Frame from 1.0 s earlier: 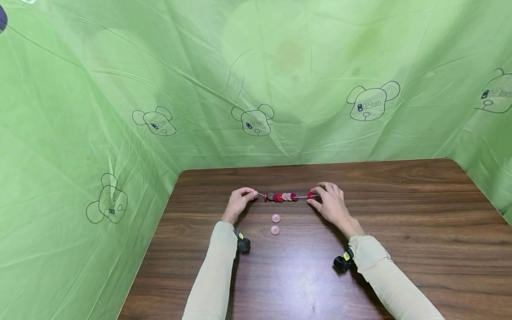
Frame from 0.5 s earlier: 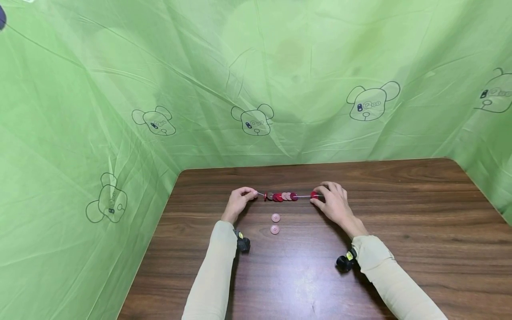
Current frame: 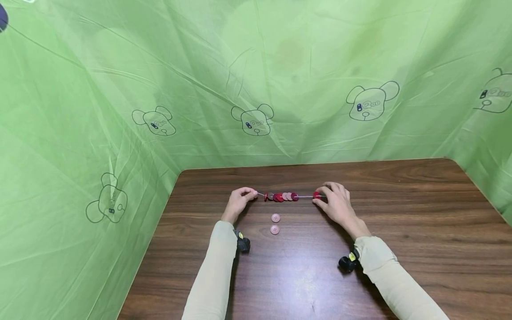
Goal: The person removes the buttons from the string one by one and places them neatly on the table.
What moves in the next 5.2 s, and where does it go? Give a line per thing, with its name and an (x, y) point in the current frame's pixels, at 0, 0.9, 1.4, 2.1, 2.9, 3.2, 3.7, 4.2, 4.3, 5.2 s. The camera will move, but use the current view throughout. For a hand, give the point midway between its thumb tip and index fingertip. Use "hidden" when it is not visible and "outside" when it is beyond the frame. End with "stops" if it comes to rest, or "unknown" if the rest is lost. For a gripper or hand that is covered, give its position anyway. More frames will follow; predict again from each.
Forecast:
red button: (317, 195) (323, 194) (327, 193) (333, 192) (337, 192) (339, 193) (342, 191) (342, 188) (339, 188) (303, 201)
right hand: (315, 198) (322, 197) (326, 196) (333, 196) (337, 195) (339, 195) (342, 193) (341, 189) (339, 189) (302, 203)

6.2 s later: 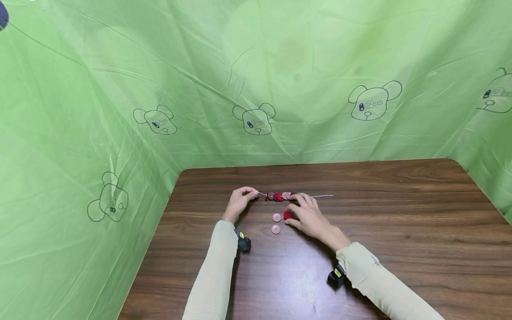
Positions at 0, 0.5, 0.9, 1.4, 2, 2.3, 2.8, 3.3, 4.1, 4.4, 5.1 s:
dark magenta button: (293, 196) (293, 196) (293, 196) (293, 196) (293, 196) (294, 196) (297, 196) (302, 195) (308, 195) (310, 195) (315, 195)
right hand: (286, 219) (285, 219) (286, 219) (291, 206) (292, 196) (292, 198) (295, 198) (299, 198) (306, 198) (308, 197) (313, 197)

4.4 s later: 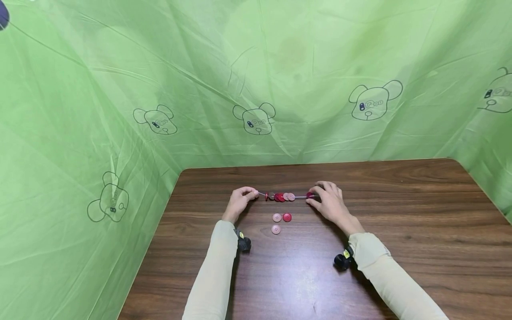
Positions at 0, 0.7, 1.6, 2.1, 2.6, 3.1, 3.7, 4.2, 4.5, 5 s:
dark magenta button: (310, 196) (315, 195) (321, 194) (325, 192) (329, 192) (333, 191) (336, 191) (339, 191) (341, 191) (336, 190)
right hand: (308, 197) (313, 197) (320, 196) (324, 195) (328, 194) (333, 194) (336, 193) (339, 193) (341, 192) (335, 192)

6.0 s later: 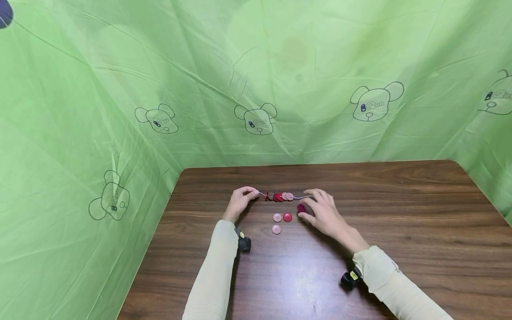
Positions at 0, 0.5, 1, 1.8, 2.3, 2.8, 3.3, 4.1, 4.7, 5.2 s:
dark magenta button: (302, 209) (290, 222) (287, 227) stops
right hand: (299, 211) (287, 224) (284, 230) (284, 230) (284, 224) (291, 207) (290, 198) (289, 199) (293, 199) (297, 199)

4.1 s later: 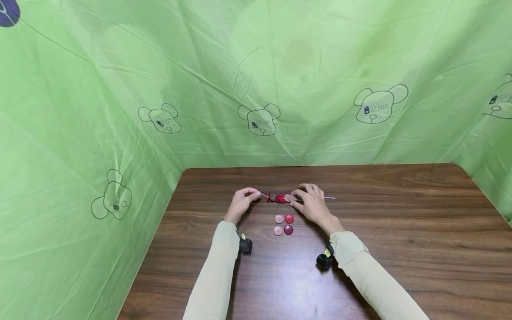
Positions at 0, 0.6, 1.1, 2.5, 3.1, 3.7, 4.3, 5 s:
light pink button: (293, 198) (297, 198) (301, 198) (314, 196) (321, 196) (326, 195) (332, 194) (339, 194)
right hand: (291, 200) (295, 200) (299, 200) (312, 200) (319, 200) (325, 199) (331, 197) (339, 196)

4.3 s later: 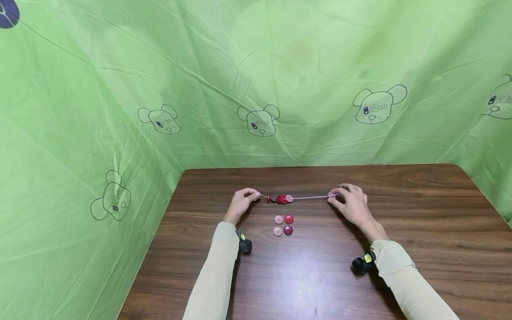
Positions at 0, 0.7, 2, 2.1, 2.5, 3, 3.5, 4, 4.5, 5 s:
light pink button: (331, 195) (339, 194) (344, 194) (343, 193) (335, 195) (320, 199) (307, 209) (300, 217) stops
right hand: (331, 197) (338, 196) (344, 195) (344, 195) (335, 196) (319, 201) (305, 211) (299, 220) stops

